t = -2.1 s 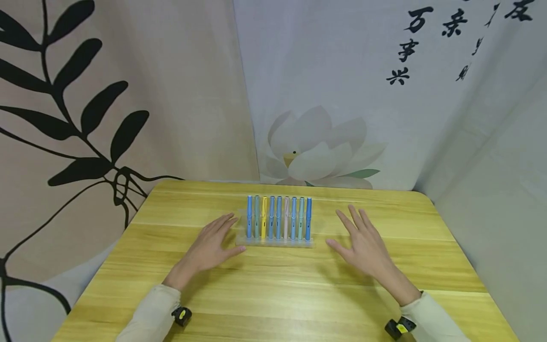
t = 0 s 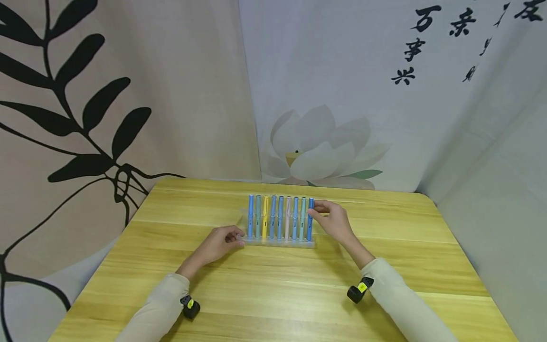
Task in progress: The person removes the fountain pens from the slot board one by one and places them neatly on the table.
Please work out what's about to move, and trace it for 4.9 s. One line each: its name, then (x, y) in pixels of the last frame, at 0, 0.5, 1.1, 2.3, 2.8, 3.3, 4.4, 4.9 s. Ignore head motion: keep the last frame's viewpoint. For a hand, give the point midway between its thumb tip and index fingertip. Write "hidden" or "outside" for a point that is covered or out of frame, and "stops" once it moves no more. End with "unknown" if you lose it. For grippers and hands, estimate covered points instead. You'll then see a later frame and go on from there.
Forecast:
blue fountain pen: (310, 219) (310, 219) (313, 215) (337, 224) (344, 231) (349, 238) (351, 247) (349, 248)
right hand: (305, 207) (305, 207) (308, 202) (334, 206) (339, 211) (342, 218) (343, 229) (341, 230)

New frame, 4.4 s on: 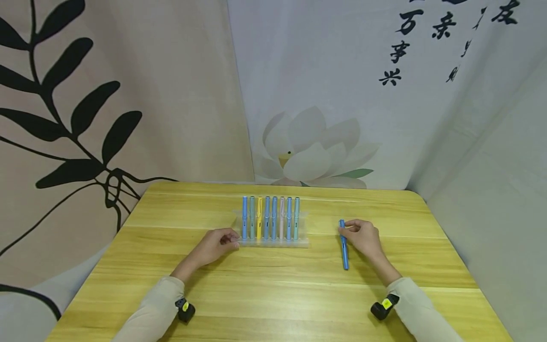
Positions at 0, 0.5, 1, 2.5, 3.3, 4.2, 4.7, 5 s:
right hand: (337, 227) (334, 228) (334, 229) (322, 219) (302, 221) (291, 219) stops

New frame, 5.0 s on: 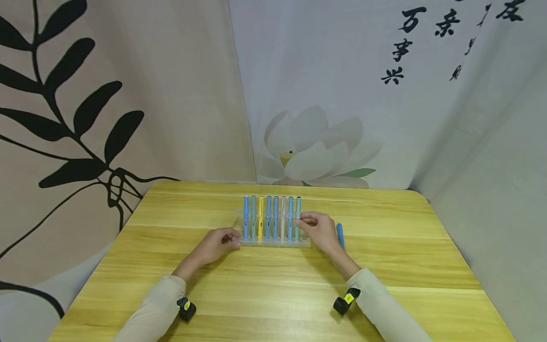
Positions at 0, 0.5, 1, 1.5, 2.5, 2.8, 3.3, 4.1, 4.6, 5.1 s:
pale green fountain pen: (297, 219) (301, 216) (306, 211) (321, 210) (349, 223) (352, 228) (353, 238) (352, 246) stops
right hand: (292, 219) (295, 214) (301, 210) (315, 208) (342, 218) (344, 222) (346, 232) (345, 238) (344, 239) (345, 233)

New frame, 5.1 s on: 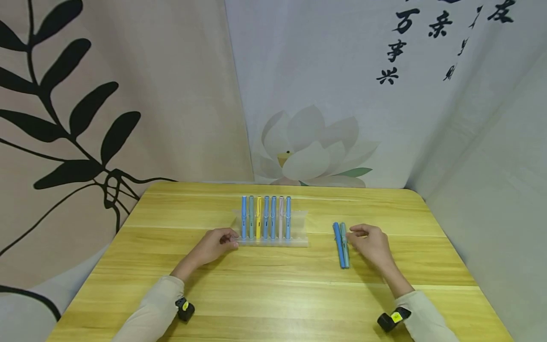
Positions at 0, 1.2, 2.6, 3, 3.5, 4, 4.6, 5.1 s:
light blue fountain pen: (288, 219) (288, 219) (288, 219) (288, 218) (290, 215) (299, 211) (318, 211) (329, 212)
right hand: (342, 232) (303, 222) (282, 219) (282, 219) (285, 214) (293, 211) (312, 211) (323, 211)

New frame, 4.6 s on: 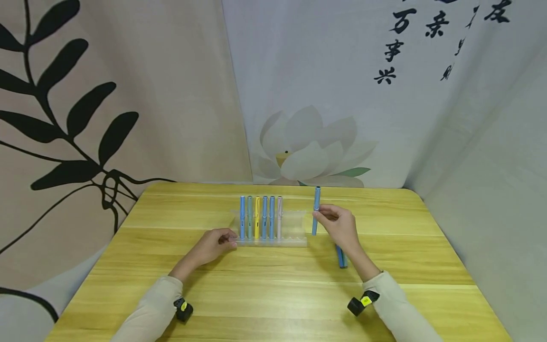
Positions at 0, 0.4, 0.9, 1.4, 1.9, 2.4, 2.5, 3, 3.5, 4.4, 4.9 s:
light blue fountain pen: (316, 211) (327, 212) (341, 214) (351, 223) (354, 233) (354, 241) (354, 242) (353, 245) stops
right hand: (310, 211) (321, 211) (334, 213) (344, 220) (348, 230) (348, 238) (348, 239) (346, 241) (345, 241) (330, 223) (306, 221)

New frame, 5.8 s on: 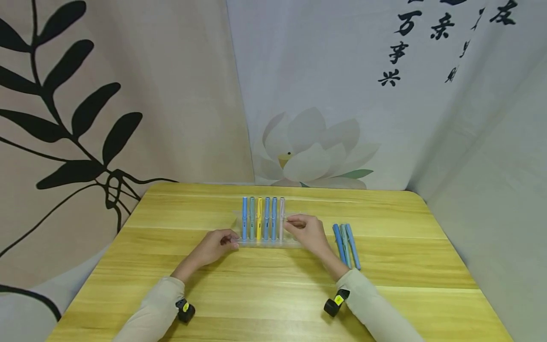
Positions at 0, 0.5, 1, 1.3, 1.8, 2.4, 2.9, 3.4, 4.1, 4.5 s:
pink fountain pen: (281, 219) (282, 219) (282, 219) (283, 217) (292, 213) (315, 213) (332, 217) (350, 224) (363, 237) (363, 243)
right hand: (280, 222) (276, 221) (276, 220) (277, 217) (286, 213) (310, 213) (326, 216) (343, 223) (357, 235) (358, 240)

